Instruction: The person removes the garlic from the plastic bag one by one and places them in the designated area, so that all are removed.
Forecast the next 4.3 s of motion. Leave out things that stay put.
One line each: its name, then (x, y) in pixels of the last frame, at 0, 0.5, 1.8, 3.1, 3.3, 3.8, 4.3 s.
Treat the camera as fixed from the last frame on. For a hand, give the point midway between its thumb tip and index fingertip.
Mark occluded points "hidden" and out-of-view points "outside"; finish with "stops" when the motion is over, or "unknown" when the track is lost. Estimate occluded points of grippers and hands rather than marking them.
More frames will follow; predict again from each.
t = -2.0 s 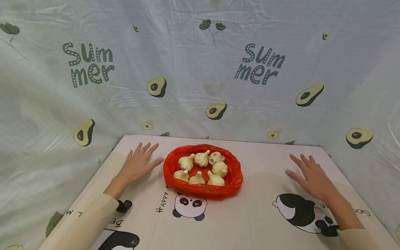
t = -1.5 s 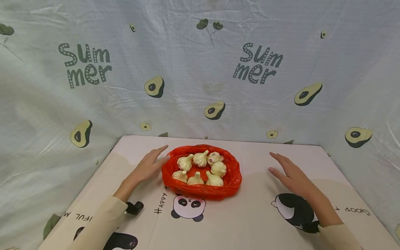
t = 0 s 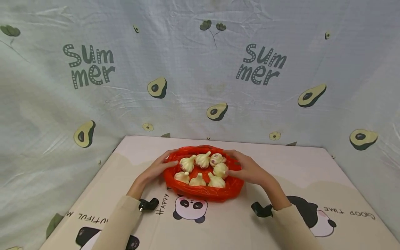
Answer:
right hand: (221, 163) (217, 167) (215, 173) (214, 168) stops

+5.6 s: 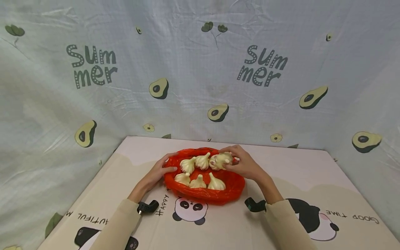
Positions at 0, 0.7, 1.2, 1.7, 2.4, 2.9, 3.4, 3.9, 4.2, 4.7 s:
white garlic bulb: (224, 161) (231, 155) (238, 153) (247, 153) (258, 153) (263, 154) (263, 159) (262, 161) stops
right hand: (219, 160) (225, 154) (232, 152) (242, 151) (253, 151) (258, 150) (258, 154) (257, 157) stops

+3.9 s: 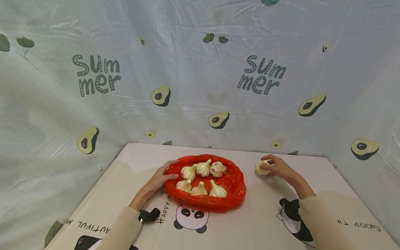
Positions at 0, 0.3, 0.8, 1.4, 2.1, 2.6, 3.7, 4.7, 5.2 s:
right hand: (258, 164) (258, 164) (257, 164) (253, 165) (253, 166) (254, 166) (258, 157) (242, 157) (228, 165)

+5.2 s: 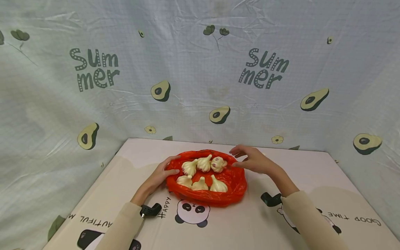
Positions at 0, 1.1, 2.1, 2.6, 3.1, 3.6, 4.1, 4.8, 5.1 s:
white garlic bulb: (218, 185) (218, 185) (218, 184) (220, 180) (221, 178) (225, 175) (230, 175) (233, 175) (234, 175)
right hand: (229, 160) (212, 182) (212, 181) (214, 177) (216, 175) (220, 172) (224, 172) (228, 173) (229, 173)

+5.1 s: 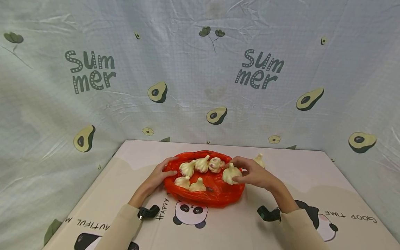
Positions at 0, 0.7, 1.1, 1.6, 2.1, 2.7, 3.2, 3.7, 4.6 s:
white garlic bulb: (232, 175) (235, 173) (238, 170) (242, 167) (246, 164) (253, 160) (259, 157) (265, 156) (273, 156)
right hand: (227, 173) (230, 172) (233, 170) (237, 167) (242, 163) (249, 159) (255, 156) (261, 154) (269, 153)

